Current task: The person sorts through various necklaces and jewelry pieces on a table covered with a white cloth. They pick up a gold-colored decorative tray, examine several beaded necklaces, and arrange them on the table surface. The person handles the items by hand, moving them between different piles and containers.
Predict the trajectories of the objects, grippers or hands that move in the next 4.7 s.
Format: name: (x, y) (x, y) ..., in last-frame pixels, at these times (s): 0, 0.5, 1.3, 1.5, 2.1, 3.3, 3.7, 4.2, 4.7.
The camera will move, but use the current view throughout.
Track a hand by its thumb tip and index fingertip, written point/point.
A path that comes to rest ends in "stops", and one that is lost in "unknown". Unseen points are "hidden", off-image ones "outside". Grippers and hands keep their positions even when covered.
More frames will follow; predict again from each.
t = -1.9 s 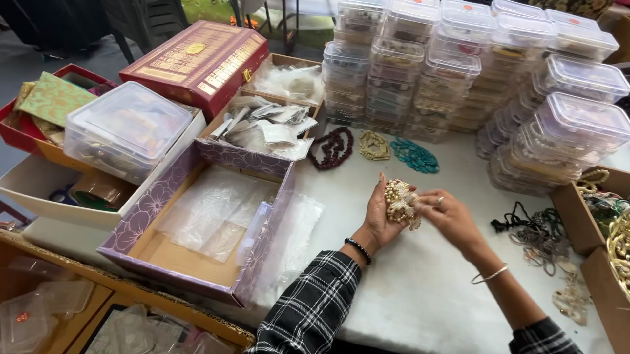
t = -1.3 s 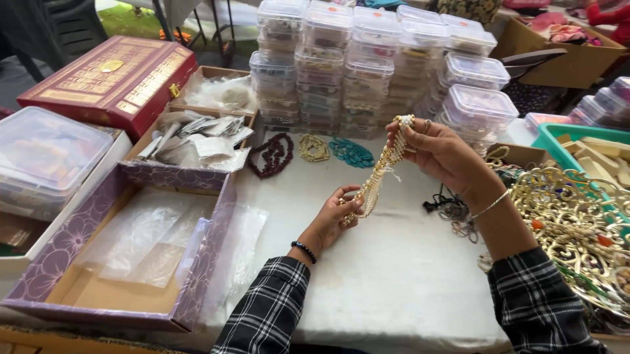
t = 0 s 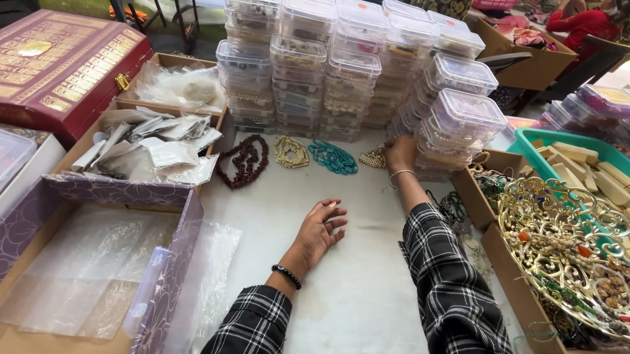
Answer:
cream bead necklace with orange stone: (551, 246) (551, 246) (596, 211) (613, 193) (604, 218) (571, 229) (586, 215) (579, 217) outside
gold filigree tray: (569, 254) (569, 254) (569, 254) outside (596, 251) (592, 256) stops
left hand: (333, 204)/(340, 202) (318, 204)/(324, 202) (315, 203)/(322, 199) (316, 203)/(324, 199) (318, 204)/(325, 201) (317, 206)/(324, 202) (318, 205)/(326, 202) (324, 208)/(331, 207) (328, 205)/(345, 212)
right hand: (380, 149)/(385, 144) (442, 175)/(438, 166) (600, 175)/(603, 167) (614, 158)/(618, 150) (620, 193)/(624, 186) (520, 226)/(519, 215) (540, 213)/(541, 200) (553, 201)/(551, 188) (485, 155)/(478, 141)

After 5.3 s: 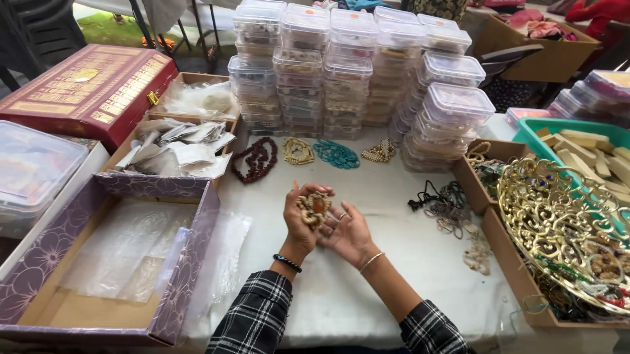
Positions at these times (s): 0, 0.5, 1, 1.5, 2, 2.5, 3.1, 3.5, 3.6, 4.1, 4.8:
cream bead necklace with orange stone: (313, 208) (323, 207) (323, 209) (324, 207) (335, 221) (333, 221) (338, 220) (402, 175) (402, 182) (386, 180) (386, 180)
left hand: (293, 184)/(316, 190) (351, 228)/(347, 225) (347, 218)/(346, 211) (342, 223)/(353, 216) (342, 214)/(345, 183) (322, 205)/(328, 186) (320, 203)/(326, 183) (331, 212)/(324, 184) (332, 213)/(325, 184) (333, 215)/(331, 190) (328, 220)/(327, 205)
right hand: (345, 198)/(322, 197) (341, 203)/(322, 197) (341, 201)/(319, 201) (334, 203)/(318, 200) (338, 204)/(321, 201) (342, 204)/(327, 200) (346, 203)/(334, 196) (416, 163)/(405, 156) (425, 166)/(416, 157) (420, 147)/(400, 139) (558, 236)/(566, 221)

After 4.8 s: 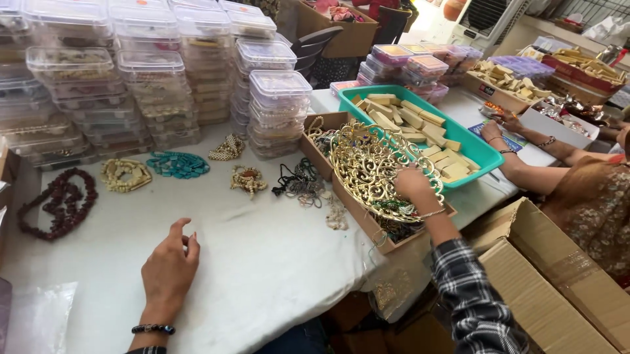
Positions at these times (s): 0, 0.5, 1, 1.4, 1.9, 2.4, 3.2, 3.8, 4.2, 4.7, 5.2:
gold filigree tray: (382, 172) (382, 172) (384, 166) (381, 164) (380, 163) (341, 118) (212, 170) (218, 176) (209, 165) (226, 177) (235, 185)
tan and dark bead necklace: (419, 183) (424, 179) (406, 137) (382, 181) (382, 181) (349, 133) (233, 224) (242, 206) (245, 193) (239, 220) (248, 219)
green and red bead necklace: (392, 206) (392, 206) (392, 206) (392, 206) (392, 206) (375, 165) (261, 226) (261, 230) (275, 205) (256, 229) (256, 229)
left hand: (192, 236)/(187, 220) (192, 234)/(192, 223) (194, 225)/(202, 221) (196, 224)/(205, 223) (195, 226)/(204, 225) (200, 219)/(205, 214) (147, 210)/(152, 202) (152, 211)/(156, 201) (156, 211)/(154, 199) (163, 211)/(163, 203) (168, 215)/(162, 195)
right hand: (395, 180)/(398, 166) (430, 141)/(433, 134) (412, 101)/(416, 88) (431, 120)/(428, 120) (425, 160)/(439, 162) (392, 55)/(400, 47) (266, 165)/(283, 145) (254, 176)/(266, 173) (288, 162)/(279, 162) (256, 170)/(266, 164) (285, 165)/(282, 165)

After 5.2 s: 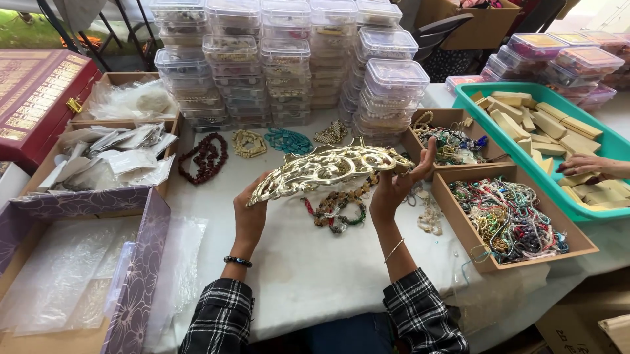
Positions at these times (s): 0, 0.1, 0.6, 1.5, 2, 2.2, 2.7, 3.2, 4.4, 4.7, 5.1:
gold filigree tray: (330, 172) (330, 172) (322, 157) (322, 93) (532, 63) (479, 62) (434, 76) (449, 59) (442, 82) stops
tan and dark bead necklace: (340, 204) (340, 203) (339, 202) (345, 209) (345, 209) (358, 202) (350, 209) (362, 196) (333, 188) (354, 178) (380, 199)
green and red bead necklace: (342, 216) (342, 216) (342, 216) (342, 216) (342, 216) (364, 205) (358, 210) (370, 196) (336, 224) (322, 214) (268, 196)
left hand: (272, 187)/(270, 169) (272, 186)/(269, 169) (267, 184)/(266, 172) (325, 231)/(312, 189) (356, 243)/(342, 184) (363, 229)/(357, 192) (349, 223)/(350, 207) (355, 212)/(356, 196) (328, 220)/(324, 197) (306, 198)/(306, 195) (217, 163)/(228, 167)
right hand: (384, 159)/(379, 159) (385, 160)/(376, 163) (370, 168)/(364, 162) (389, 155)/(373, 160) (520, 101)/(505, 107) (494, 87)/(484, 96) (433, 97)/(429, 109) (486, 45)/(462, 66) (363, 186)/(336, 156) (392, 169)/(381, 140) (435, 156)/(438, 143)

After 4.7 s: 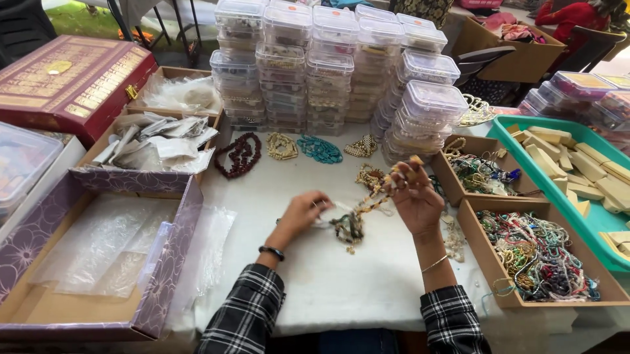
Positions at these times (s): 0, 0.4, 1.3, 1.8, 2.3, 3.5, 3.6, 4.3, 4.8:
tan and dark bead necklace: (379, 195) (402, 218) (394, 218) (393, 215) (392, 217) (395, 217) (397, 219) (371, 230) (368, 228)
green and red bead necklace: (345, 226) (296, 203) (248, 209) stops
left hand: (330, 209)/(330, 206) (253, 167)/(262, 172) (299, 203)/(305, 188) (306, 201)/(291, 184) (342, 223)/(349, 220) (322, 204)/(326, 199) (313, 202)/(318, 196) (327, 219)/(332, 207) (327, 220)/(332, 215)
right hand: (417, 190)/(409, 162) (461, 182)/(465, 171) (451, 183)/(432, 184) (440, 181)/(423, 184) (440, 182)/(421, 181) (488, 189)/(473, 205) (492, 191)/(477, 211) (383, 191)/(362, 186) (361, 225)/(360, 221)

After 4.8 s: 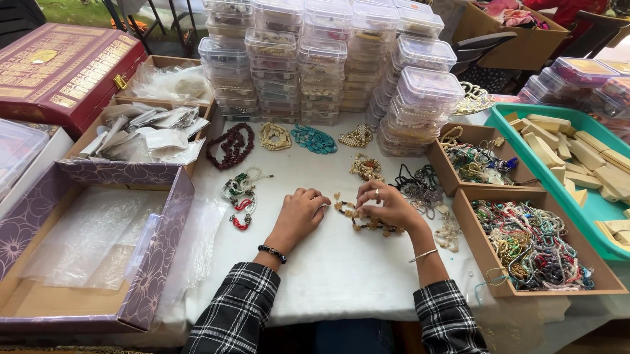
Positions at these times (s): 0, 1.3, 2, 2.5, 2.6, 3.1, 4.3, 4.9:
tan and dark bead necklace: (364, 216) (363, 216) (355, 215) (344, 212) (335, 211) (339, 208) (331, 194) (333, 214)
left hand: (323, 209)/(327, 204) (341, 223)/(335, 216) (347, 207)/(343, 198) (338, 205)/(339, 197) (335, 202)/(334, 194) (332, 203)/(330, 193) (302, 180)/(318, 171) (336, 209)/(343, 212)
right hand: (357, 214)/(356, 210) (364, 198)/(359, 192) (354, 200)/(354, 206) (361, 190)/(359, 187) (347, 207)/(343, 191) (349, 201)/(350, 196) (347, 205)/(347, 195) (347, 203)/(343, 193)

